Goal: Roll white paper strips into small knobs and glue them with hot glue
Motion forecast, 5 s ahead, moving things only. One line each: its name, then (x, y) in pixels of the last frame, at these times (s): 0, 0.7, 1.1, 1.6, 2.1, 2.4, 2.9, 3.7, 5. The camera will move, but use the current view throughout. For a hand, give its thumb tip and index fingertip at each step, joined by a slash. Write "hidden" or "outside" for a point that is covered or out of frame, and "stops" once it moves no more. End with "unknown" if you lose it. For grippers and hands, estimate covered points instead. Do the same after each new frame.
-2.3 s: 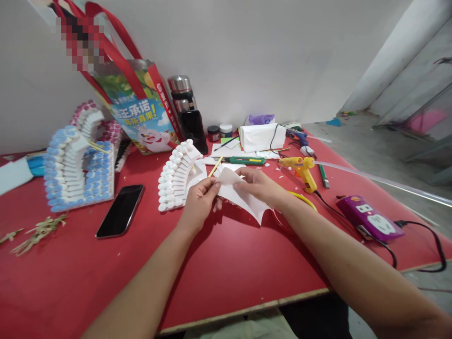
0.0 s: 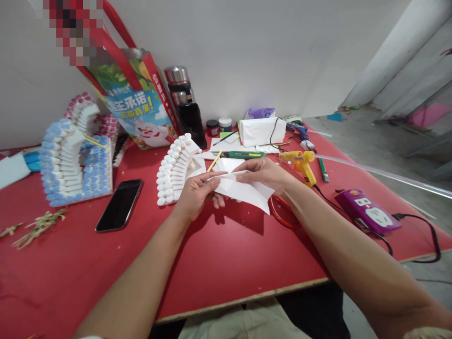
white tissue paper strip: (244, 189) (243, 185) (254, 201) (249, 196) (254, 204) (261, 203) (260, 203) hidden (230, 189)
left hand: (222, 180)/(228, 175) (222, 179)/(224, 176) (231, 189)/(233, 187) (227, 184)/(230, 182) (233, 191)/(232, 191) (233, 190)/(231, 193) (228, 192)/(229, 197) (228, 190)/(228, 200) (227, 184)/(225, 196)
right hand: (238, 179)/(234, 173) (248, 177)/(243, 174) (245, 167)/(236, 173) (239, 192)/(228, 195) (230, 195)/(228, 200) (229, 194)/(238, 198) (232, 190)/(237, 195) (232, 191)/(239, 198) (231, 187)/(231, 188)

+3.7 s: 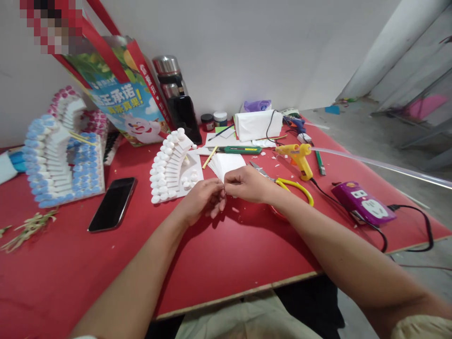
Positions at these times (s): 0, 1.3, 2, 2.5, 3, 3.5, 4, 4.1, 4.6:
white tissue paper strip: hidden (224, 185) (242, 196) (242, 208) (236, 211) (235, 211) (233, 209) (232, 209) (236, 209)
left hand: (223, 186)/(222, 196) (221, 180)/(220, 192) (220, 181)/(217, 193) (216, 185)/(216, 190) (222, 182)/(228, 185) (222, 182)/(230, 176) stops
right hand: (227, 187)/(234, 194) (225, 183)/(226, 184) (223, 181)/(226, 182) (222, 182)/(225, 184) (225, 180)/(228, 181) (224, 179)/(227, 183) stops

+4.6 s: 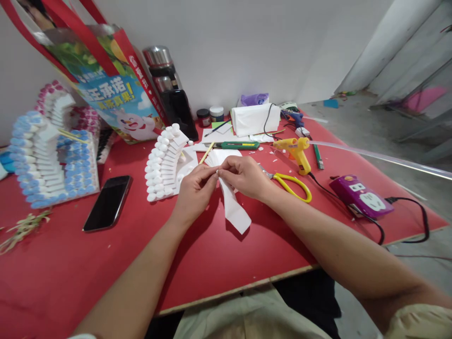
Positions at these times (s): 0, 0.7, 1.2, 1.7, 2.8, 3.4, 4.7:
white tissue paper strip: (233, 205) (239, 193) (237, 191) (239, 194) (238, 194) (238, 191) (239, 185)
left hand: (218, 175)/(226, 170) (216, 173)/(220, 171) (217, 174)/(220, 172) (216, 176)/(222, 176) (216, 175)/(220, 178) (219, 172)/(220, 170) (214, 171)/(215, 171)

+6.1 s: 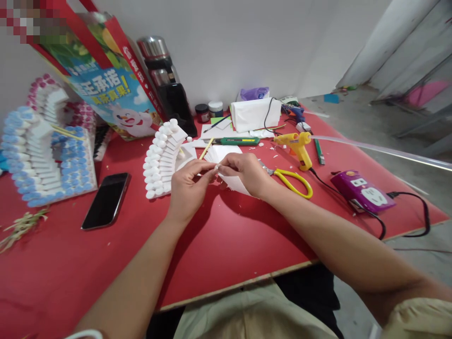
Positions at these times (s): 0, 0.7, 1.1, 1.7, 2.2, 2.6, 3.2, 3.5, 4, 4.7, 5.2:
white tissue paper strip: (234, 183) (228, 183) (234, 191) (238, 194) (237, 194) (228, 195) (226, 195) (237, 192) (233, 189) (237, 193) (238, 188)
left hand: (218, 170)/(220, 169) (212, 166)/(210, 166) (216, 169)/(218, 170) (217, 171)/(220, 171) (217, 168)/(217, 168) (213, 169)/(216, 170) (211, 171)/(218, 172) (215, 171)/(219, 172) (213, 169)/(215, 170) (216, 170)/(219, 174) (217, 170)/(216, 171)

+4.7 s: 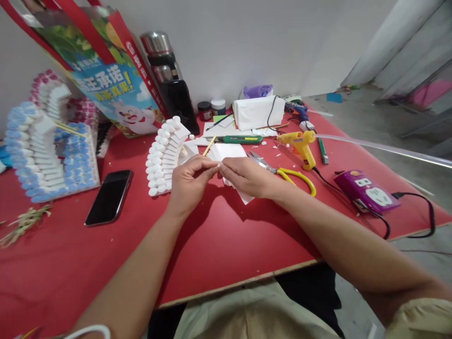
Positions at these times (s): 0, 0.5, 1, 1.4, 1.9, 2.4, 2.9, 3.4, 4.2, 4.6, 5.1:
white tissue paper strip: (240, 191) (241, 186) (244, 189) (242, 188) (237, 191) (244, 186) (237, 186) (230, 182) (238, 182) (225, 170) (230, 175)
left hand: (219, 168)/(222, 171) (220, 168)/(219, 169) (219, 169)/(221, 169) (220, 168)/(218, 170) (219, 167)/(215, 167) (223, 170)/(220, 168) (219, 166)/(220, 167) (213, 163)/(214, 164) (217, 164)/(216, 165) (217, 164)/(218, 165) (220, 166)/(220, 163)
right hand: (219, 168)/(224, 180) (219, 164)/(224, 177) (221, 165)/(221, 170) (220, 169)/(225, 173) (221, 169)/(224, 174) (223, 169)/(227, 174) (221, 167)/(227, 170) (220, 154)/(222, 168) (215, 168)/(216, 173) (219, 166)/(229, 174) (224, 164)/(227, 172)

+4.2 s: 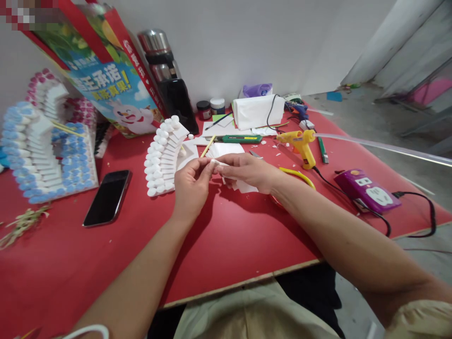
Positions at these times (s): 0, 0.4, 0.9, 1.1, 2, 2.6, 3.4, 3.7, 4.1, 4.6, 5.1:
white tissue paper strip: (237, 182) (225, 169) (229, 174) (230, 176) (220, 164) (227, 174) (221, 167) (222, 167) (234, 175) (234, 175) (228, 173)
right hand: (214, 168)/(216, 172) (219, 165)/(229, 174) (223, 164)/(226, 172) (223, 164)/(226, 172) (220, 168)/(223, 172) (221, 167)/(225, 171) (221, 169)/(227, 172) (218, 169)/(225, 173) (223, 152)/(219, 165) (216, 168)/(220, 167) (221, 167)/(226, 173)

